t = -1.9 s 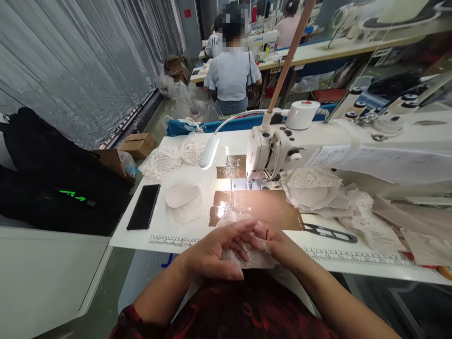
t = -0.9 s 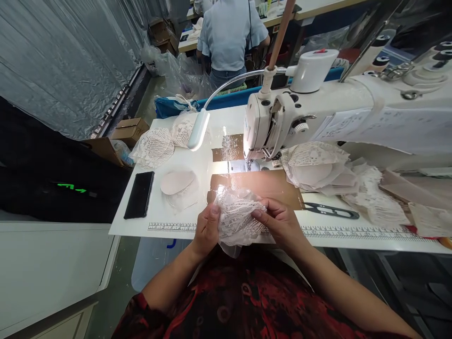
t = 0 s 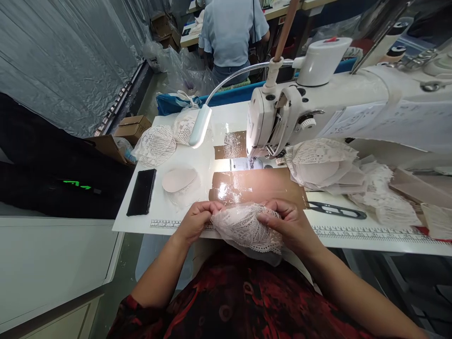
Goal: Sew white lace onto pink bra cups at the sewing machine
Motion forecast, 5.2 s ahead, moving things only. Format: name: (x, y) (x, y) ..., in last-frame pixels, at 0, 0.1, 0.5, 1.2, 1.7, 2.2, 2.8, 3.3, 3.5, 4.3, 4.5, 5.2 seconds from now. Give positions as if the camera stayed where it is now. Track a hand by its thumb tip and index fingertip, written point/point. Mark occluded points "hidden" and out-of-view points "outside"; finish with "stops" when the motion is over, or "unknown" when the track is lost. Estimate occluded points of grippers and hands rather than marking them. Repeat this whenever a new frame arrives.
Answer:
pink bra cup with white lace: (247, 229) (248, 229) (250, 233) (255, 230) (210, 173) (235, 170) (236, 169) (234, 166) (233, 167) (239, 201) (238, 202) (242, 197)
left hand: (218, 216)/(221, 217) (224, 219)/(231, 207) (248, 226)/(245, 221) (250, 216)/(249, 220) (207, 165)/(204, 173) (258, 185)/(252, 192) (250, 174)/(253, 169) (246, 171)/(251, 163) (243, 170)/(248, 161) (238, 179)/(242, 173) (244, 183)/(234, 181) (242, 189)/(245, 185)
right hand: (256, 215)/(264, 223) (251, 219)/(261, 225) (251, 212)/(255, 221) (252, 210)/(254, 214) (282, 189)/(278, 188) (264, 183)/(255, 185) (263, 179)/(252, 175) (263, 181)/(252, 178) (263, 182)/(251, 177) (263, 186)/(252, 186) (263, 185)/(251, 185) (266, 185)/(258, 188)

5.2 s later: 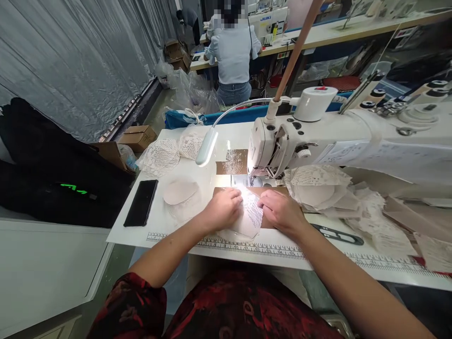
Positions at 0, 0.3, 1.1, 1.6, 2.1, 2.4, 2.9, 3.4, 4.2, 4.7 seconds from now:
pink bra cup with white lace: (242, 215) (245, 216) (243, 213) (240, 205) (239, 203) (238, 202) (235, 200) (234, 200) (235, 199) (234, 192)
left hand: (242, 206)/(245, 202) (248, 208)/(254, 196) (250, 203)/(253, 188) (242, 200)/(250, 196) (243, 200)/(243, 204) (242, 207)/(250, 205) (244, 209)/(255, 207) (245, 209)/(255, 207) (243, 204)/(254, 198) (240, 198)/(251, 192)
right hand: (266, 203)/(258, 207) (267, 202)/(255, 196) (266, 199)/(257, 197) (270, 200)/(261, 201) (268, 203)/(256, 199) (268, 212)/(260, 214) (269, 212)/(260, 213) (269, 211)/(257, 210) (266, 208)/(257, 206) (263, 203)/(256, 202)

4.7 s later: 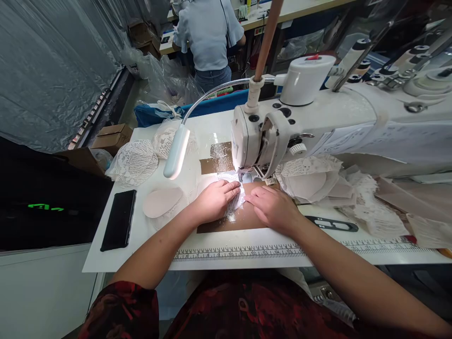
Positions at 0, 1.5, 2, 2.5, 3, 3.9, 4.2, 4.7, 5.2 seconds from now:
pink bra cup with white lace: (222, 193) (218, 177) (225, 204) (225, 204) (225, 201) (221, 185) (220, 181) stops
left hand: (229, 199)/(241, 190) (228, 183)/(238, 178) (234, 194)/(234, 189) (236, 197)/(241, 189) (234, 196)/(241, 186) (235, 194)/(241, 186) (233, 191)/(239, 183) (236, 201)/(242, 193) (235, 200)/(239, 194)
right hand: (254, 202)/(247, 201) (257, 195)/(240, 187) (257, 193)/(243, 187) (253, 193)/(242, 190) (252, 194)/(243, 190) (251, 195)/(242, 191) (251, 193)/(241, 187) (252, 192)/(241, 187) (251, 196)/(240, 194)

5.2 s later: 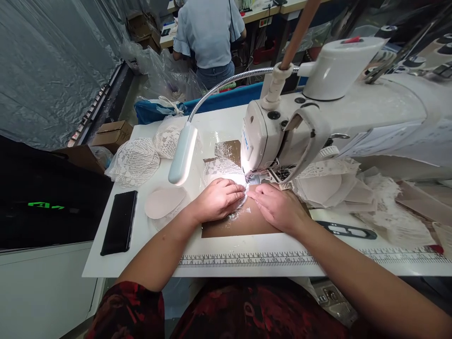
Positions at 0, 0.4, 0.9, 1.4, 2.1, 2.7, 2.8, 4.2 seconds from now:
left hand: (242, 203)/(247, 197) (241, 203)/(247, 196) (242, 204)/(249, 195) (244, 201)/(248, 194) (241, 203)/(245, 199) (239, 203)/(247, 201) (239, 204)/(247, 201) (237, 189)/(239, 191)
right hand: (260, 199)/(247, 196) (261, 199)/(249, 195) (259, 202)/(250, 200) (260, 198)/(249, 192) (258, 203)/(245, 200) (261, 202)/(247, 200) (261, 201)/(247, 196) (255, 194)/(248, 185)

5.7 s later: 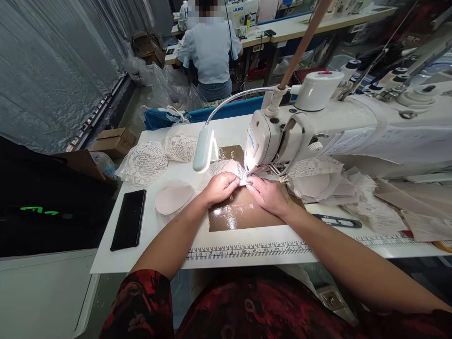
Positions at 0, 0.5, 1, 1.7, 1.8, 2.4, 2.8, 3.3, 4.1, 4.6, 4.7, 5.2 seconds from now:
pink bra cup with white lace: (227, 173) (228, 174) (229, 179) (230, 178) (230, 178) (226, 169) (218, 165) (213, 164) stops
pink bra cup with white lace: (175, 200) (175, 200) (175, 200) (175, 200) (175, 200) (175, 200) (175, 200) (177, 210) (248, 211) (251, 212) (250, 212) (245, 212)
left hand: (240, 180)/(238, 189) (243, 182)/(242, 191) (247, 206)/(248, 195) (248, 198)/(249, 193) (248, 198)/(249, 193) (240, 184)/(242, 176) (229, 178)/(229, 168) (165, 203)/(167, 202) (238, 189)/(241, 182) (252, 194)/(252, 190) (254, 200)/(252, 194) (249, 201)/(249, 185)
right hand: (249, 185)/(248, 184) (246, 185)/(248, 190) (255, 205)/(247, 202) (259, 196)/(252, 194) (259, 196)/(252, 194) (259, 193)/(247, 187) (258, 192)/(248, 187) (258, 192)/(248, 188) (258, 204)/(266, 213) (261, 194)/(254, 193) stops

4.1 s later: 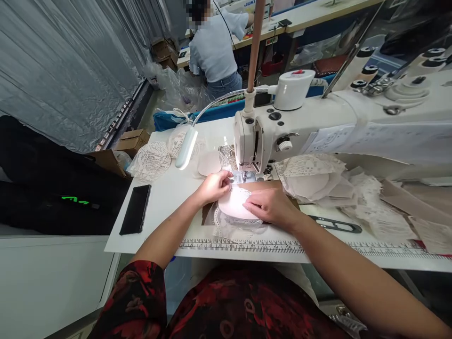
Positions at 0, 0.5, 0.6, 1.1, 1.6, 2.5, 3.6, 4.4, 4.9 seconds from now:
pink bra cup with white lace: (239, 208) (242, 209) (241, 210) (238, 210) (230, 203) (226, 197) stops
left hand: (230, 187)/(234, 180) (242, 192)/(243, 189) (244, 198)/(244, 192) (241, 199)/(243, 183) (234, 193)/(242, 181) (237, 199)/(241, 192) (238, 192)/(240, 186) (238, 198)/(246, 190) (240, 193)/(246, 187)
right hand: (247, 201)/(256, 211) (253, 193)/(248, 191) (252, 193)/(246, 189) (250, 192)/(249, 188) (252, 189)/(249, 187) (254, 194)/(249, 197) (257, 188)/(247, 186) (253, 189)/(244, 187) (253, 189)/(246, 186)

